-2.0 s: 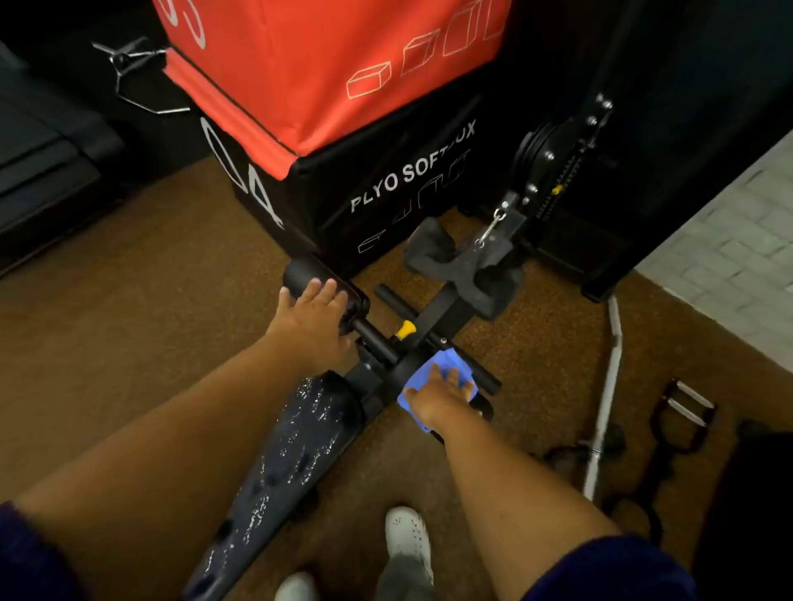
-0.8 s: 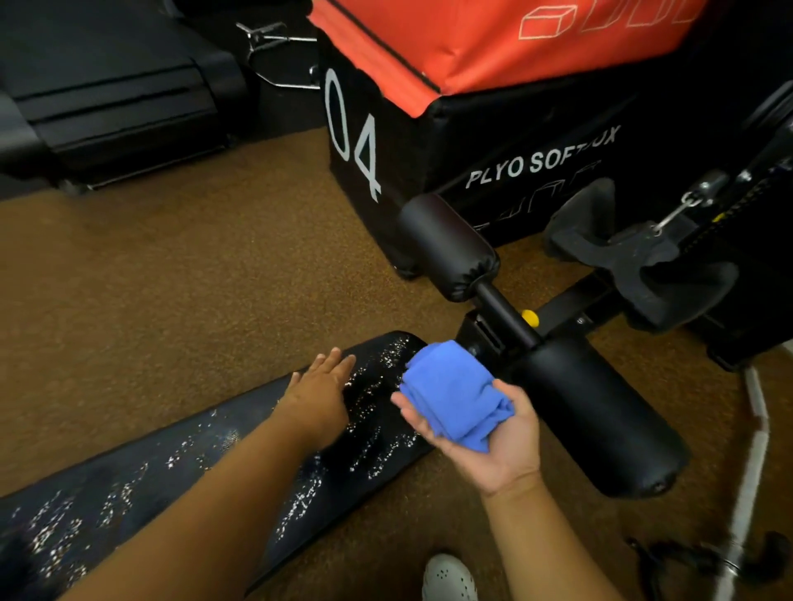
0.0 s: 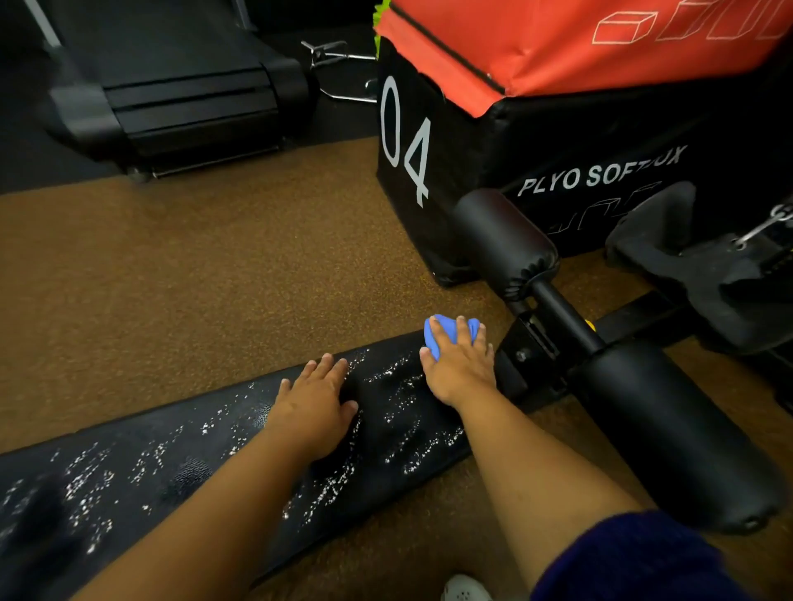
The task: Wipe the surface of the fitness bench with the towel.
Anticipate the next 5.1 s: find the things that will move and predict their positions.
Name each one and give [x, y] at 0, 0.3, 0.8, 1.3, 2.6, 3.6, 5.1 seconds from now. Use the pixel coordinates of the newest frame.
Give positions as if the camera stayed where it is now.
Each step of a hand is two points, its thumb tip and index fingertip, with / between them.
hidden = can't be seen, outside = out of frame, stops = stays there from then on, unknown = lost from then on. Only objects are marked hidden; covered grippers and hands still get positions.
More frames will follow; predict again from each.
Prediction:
blue towel: [451, 333] [454, 331] [433, 339] [472, 345] [434, 333] [503, 409] [419, 345]
left hand: [355, 395]/[343, 350] [368, 398]/[354, 351] [374, 403]/[353, 351] stops
right hand: [421, 348]/[433, 316] [440, 347]/[445, 317] [427, 359]/[422, 326] [460, 364]/[462, 333] [429, 330]/[427, 319] [493, 409]/[519, 388] [411, 373]/[402, 337]

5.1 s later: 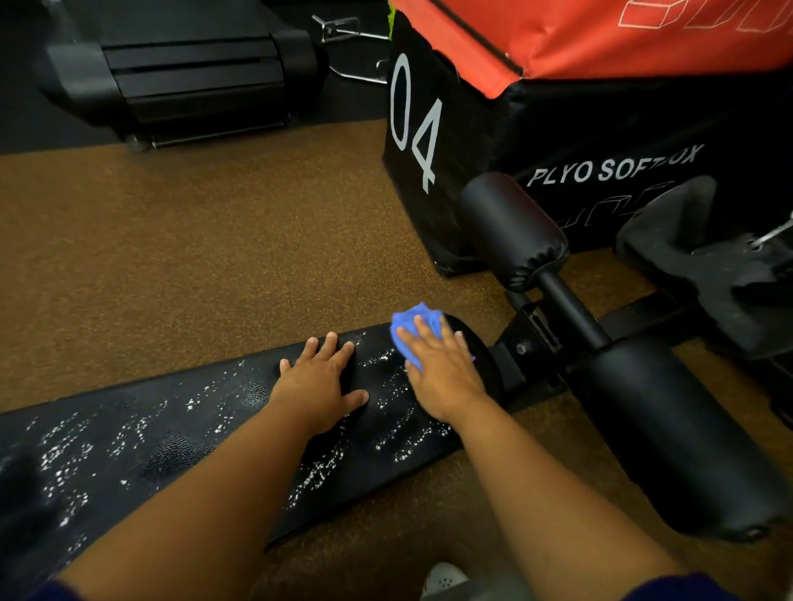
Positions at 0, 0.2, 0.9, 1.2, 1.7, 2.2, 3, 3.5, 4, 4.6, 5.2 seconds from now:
blue towel: [418, 331] [437, 339] [432, 379] [438, 371] [432, 400] [465, 399] [463, 322] [406, 310] [399, 322] [427, 330] [416, 387]
right hand: [408, 359]/[400, 322] [441, 366]/[424, 333] [442, 411]/[422, 377] [432, 406]/[420, 367] [435, 439]/[418, 397] [463, 439]/[456, 390] [459, 322]/[470, 317] [394, 328]/[396, 301] [377, 342]/[376, 309] [425, 358]/[418, 325] [427, 422]/[404, 387]

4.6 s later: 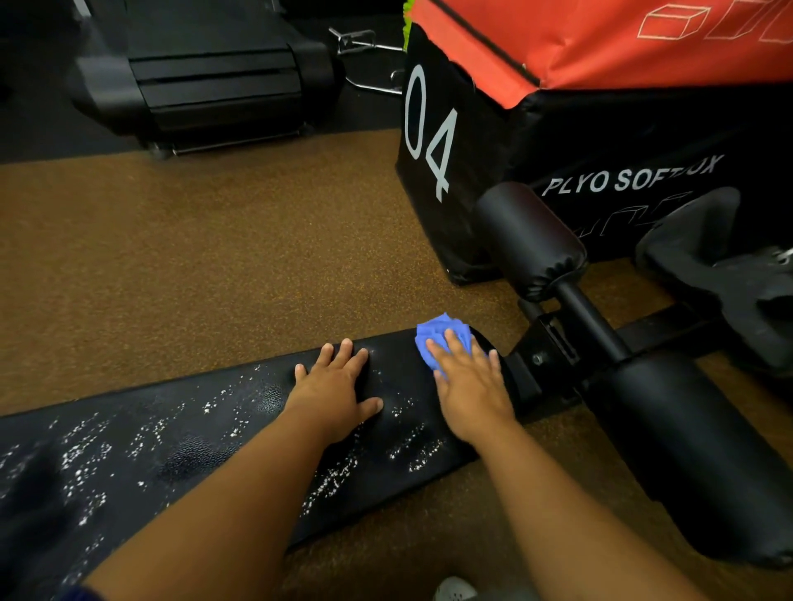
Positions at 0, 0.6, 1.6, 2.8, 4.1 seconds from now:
blue towel: [442, 338] [432, 396] [463, 424] [452, 429] [370, 348]
left hand: [381, 397]/[364, 343] [381, 397]/[363, 342] [354, 397]/[344, 362] [343, 400]/[349, 366] [424, 380]/[407, 338]
right hand: [440, 367]/[434, 333] [442, 432]/[420, 396] [431, 467]/[445, 413] [454, 470]/[425, 439] [442, 361]/[437, 334]

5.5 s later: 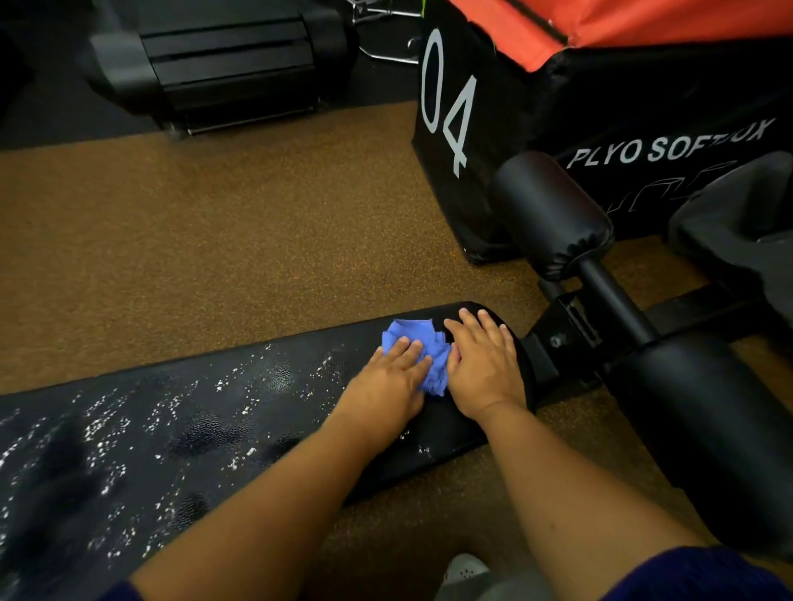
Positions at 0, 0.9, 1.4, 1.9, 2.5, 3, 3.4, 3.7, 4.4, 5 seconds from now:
blue towel: [416, 351] [407, 380] [429, 436] [445, 442] [416, 446] [352, 334] [370, 343] [319, 325] [322, 328] [338, 339]
left hand: [424, 381]/[434, 347] [413, 418]/[425, 387] [416, 496]/[426, 473] [421, 495]/[442, 465] [391, 522]/[407, 489] [361, 361]/[365, 328] [377, 369]/[384, 335] [321, 338]/[322, 325] [330, 349]/[336, 326] [343, 363]/[353, 328]
right hand: [455, 343]/[450, 316] [460, 346]/[449, 314] [461, 347]/[450, 315] [462, 347]/[450, 315] [463, 341]/[450, 317] [425, 347]/[413, 321] [420, 357]/[410, 333] [419, 352]/[410, 328] stops

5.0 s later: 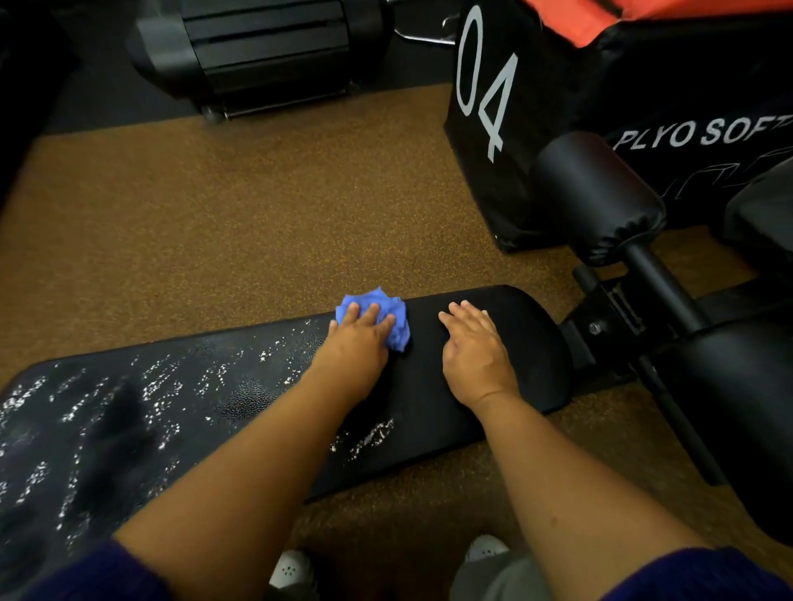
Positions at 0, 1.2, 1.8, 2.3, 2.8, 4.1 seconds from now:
blue towel: [374, 317] [367, 332] [401, 391] [388, 376] [365, 305] [347, 329]
left hand: [379, 340]/[389, 307] [380, 354]/[383, 319] [398, 457]/[402, 423] [398, 410]/[404, 377] [368, 307]/[357, 306] [351, 356]/[359, 319]

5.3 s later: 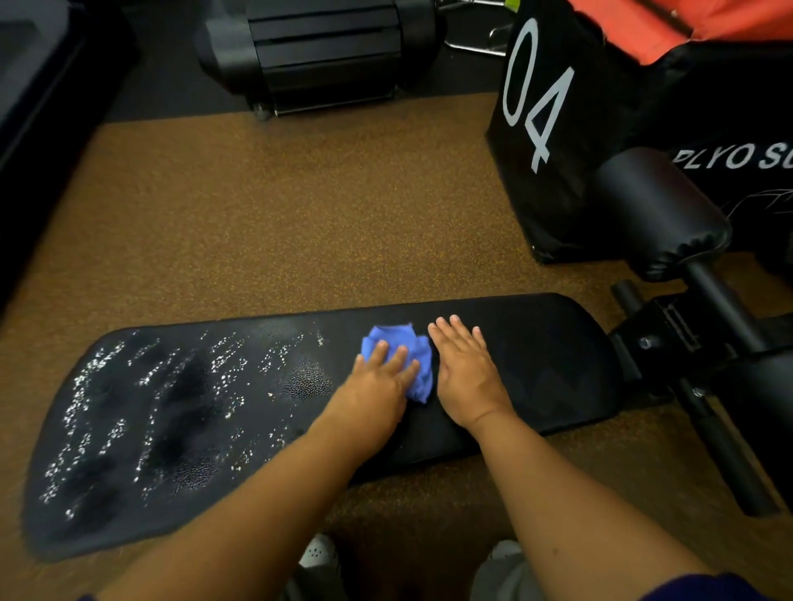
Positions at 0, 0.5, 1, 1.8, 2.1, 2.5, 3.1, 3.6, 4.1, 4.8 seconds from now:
blue towel: [399, 357] [381, 316] [405, 335] [397, 437] [388, 359] [360, 304] [330, 306] [327, 317] [337, 311] [329, 307]
left hand: [401, 384]/[417, 351] [385, 341]/[391, 309] [409, 365]/[424, 333] [397, 509]/[410, 458] [396, 382]/[400, 341] [369, 313]/[364, 304] [329, 330]/[335, 313] [333, 342]/[340, 308] [336, 336]/[345, 304] [336, 329]/[341, 313]

